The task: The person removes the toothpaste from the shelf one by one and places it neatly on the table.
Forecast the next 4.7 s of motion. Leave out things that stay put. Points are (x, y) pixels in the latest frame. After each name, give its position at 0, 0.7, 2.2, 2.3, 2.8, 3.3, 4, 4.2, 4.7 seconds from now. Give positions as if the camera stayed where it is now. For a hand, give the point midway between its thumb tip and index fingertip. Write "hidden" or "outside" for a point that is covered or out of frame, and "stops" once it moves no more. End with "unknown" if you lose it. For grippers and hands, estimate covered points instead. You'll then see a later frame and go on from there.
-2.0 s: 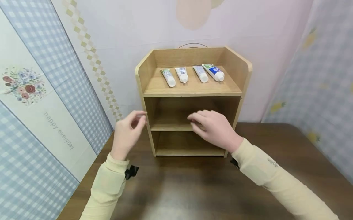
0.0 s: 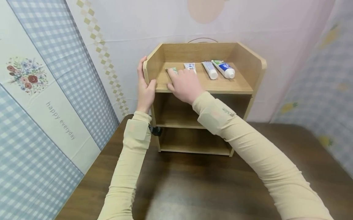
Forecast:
green and white toothpaste tube: (173, 71) (169, 79) (177, 83) (178, 85) (185, 94) (193, 106) (213, 127) (221, 128) (240, 131)
right hand: (170, 77) (171, 84) (182, 97) (183, 99) (193, 105) (206, 113) (227, 130) (234, 131) (251, 134)

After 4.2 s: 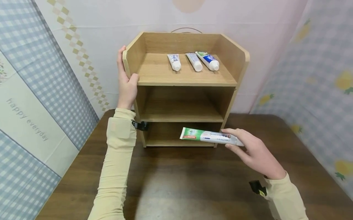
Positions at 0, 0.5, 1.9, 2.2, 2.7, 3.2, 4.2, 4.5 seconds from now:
green and white toothpaste tube: (210, 137) (233, 140) (242, 142) (239, 151) (240, 150) (237, 142) (238, 150) (238, 150)
right hand: (226, 140) (246, 144) (246, 143) (239, 153) (238, 155) (234, 146) (212, 126) (197, 92)

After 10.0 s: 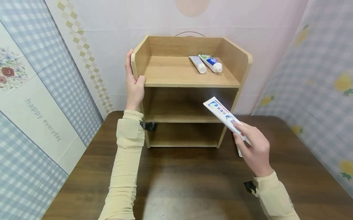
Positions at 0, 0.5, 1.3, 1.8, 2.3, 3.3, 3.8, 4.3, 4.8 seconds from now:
white toothpaste tube with blue lettering: (226, 118) (248, 128) (262, 142) (266, 146) (270, 155) (265, 163) (262, 153) (257, 142) (259, 144)
right hand: (236, 130) (259, 139) (272, 149) (273, 153) (274, 157) (264, 168) (261, 158) (256, 146) (248, 126)

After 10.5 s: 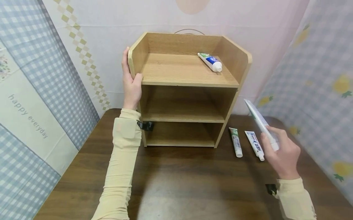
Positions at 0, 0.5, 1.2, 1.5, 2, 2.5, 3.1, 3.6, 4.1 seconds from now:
pale silver toothpaste tube: (261, 124) (271, 125) (276, 137) (279, 144) (278, 149) (273, 149) stops
right hand: (268, 131) (273, 130) (279, 138) (281, 143) (279, 150) (275, 154) (273, 145) (255, 111) (221, 75)

